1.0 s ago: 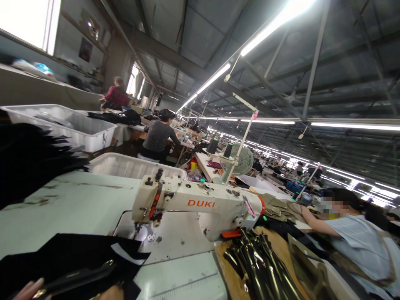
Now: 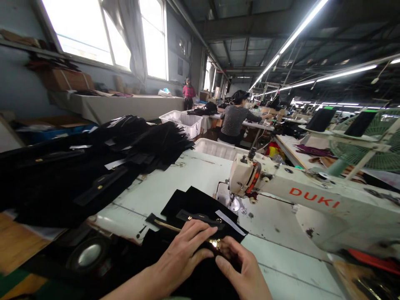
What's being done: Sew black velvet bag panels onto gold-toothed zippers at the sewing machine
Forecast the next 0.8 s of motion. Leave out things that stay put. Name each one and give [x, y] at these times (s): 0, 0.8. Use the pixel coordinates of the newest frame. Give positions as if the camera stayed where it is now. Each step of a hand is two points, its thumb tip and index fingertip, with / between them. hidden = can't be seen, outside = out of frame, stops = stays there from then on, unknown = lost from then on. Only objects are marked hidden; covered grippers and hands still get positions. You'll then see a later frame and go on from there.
black velvet panels joined by a gold zipper: [195, 236] [189, 250]
left hand: [211, 249]/[219, 231] [215, 255]/[214, 250]
right hand: [217, 253]/[215, 243] [217, 258]/[219, 262]

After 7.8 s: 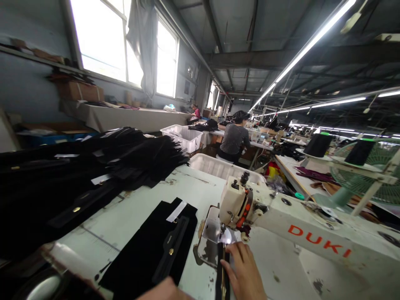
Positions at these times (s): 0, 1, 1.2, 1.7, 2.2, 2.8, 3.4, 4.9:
black velvet panel with white label and gold clasp: [156, 250] [185, 265] [185, 269] [187, 261] [190, 259] [190, 259] [191, 258] [187, 254]
gold-toothed black zipper: [223, 273] [221, 274] [221, 279] [220, 278] [221, 279] [222, 278] [223, 274] outside
right hand: [223, 256]/[224, 254] [224, 270]/[218, 253] [223, 271]/[219, 252] [223, 274]/[219, 255] [223, 273]/[220, 254] [223, 273]/[221, 252] [224, 267]/[222, 246] outside

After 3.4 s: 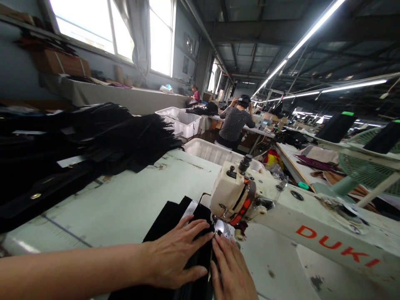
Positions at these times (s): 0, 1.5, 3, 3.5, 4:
black velvet panel with white label and gold clasp: [174, 254] [165, 255] [166, 266] [164, 260] hidden
gold-toothed black zipper: [211, 271] outside outside [206, 288] [210, 265]
left hand: [203, 274]/[216, 234] [172, 294]/[190, 283] outside outside unknown
right hand: [213, 262]/[212, 240] outside outside [234, 270]/[213, 244] [230, 250]/[212, 231]

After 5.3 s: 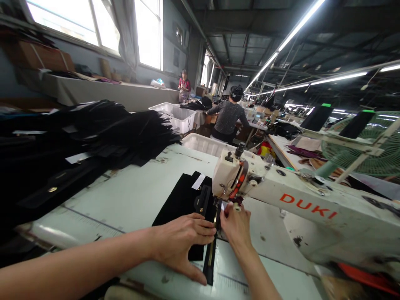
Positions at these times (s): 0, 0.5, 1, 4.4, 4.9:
gold-toothed black zipper: [212, 242] [211, 243] [212, 232] hidden hidden
left hand: [205, 292]/[222, 245] [202, 294]/[218, 247] [204, 272]/[218, 230] [126, 132]/[125, 127] [118, 108]/[119, 107]
right hand: [225, 210]/[223, 213] [227, 208]/[227, 202] [223, 225]/[214, 212] unknown

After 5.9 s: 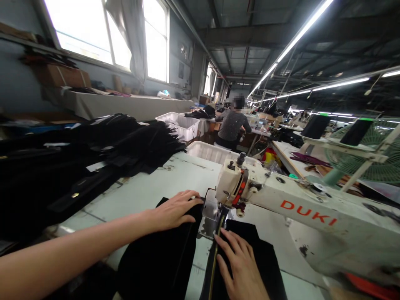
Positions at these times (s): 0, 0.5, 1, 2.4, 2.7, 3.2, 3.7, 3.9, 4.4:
black velvet panel with white label and gold clasp: [250, 265] [254, 262] [253, 262] [249, 241] [250, 239] [249, 236] [249, 234] stops
gold-toothed black zipper: [214, 260] [218, 258] [215, 259] [217, 240] [217, 242] [217, 237] stops
plain black velvet panel: [162, 254] [167, 246] [173, 257] [189, 230] [189, 226] [190, 223] stops
left hand: [192, 223]/[202, 210] [200, 218]/[192, 210] [209, 223]/[206, 218] [210, 252]/[224, 228] [210, 253]/[225, 227] [207, 249]/[223, 227] [209, 247]/[224, 223] [210, 243]/[224, 220] [211, 243]/[224, 218]
right hand: [222, 255]/[214, 236] [226, 252]/[218, 236] [223, 253]/[215, 236] [221, 245]/[219, 229] [220, 245]/[218, 232] [221, 243]/[218, 231] [222, 239]/[218, 227] [223, 236]/[219, 223] [223, 235]/[219, 222]

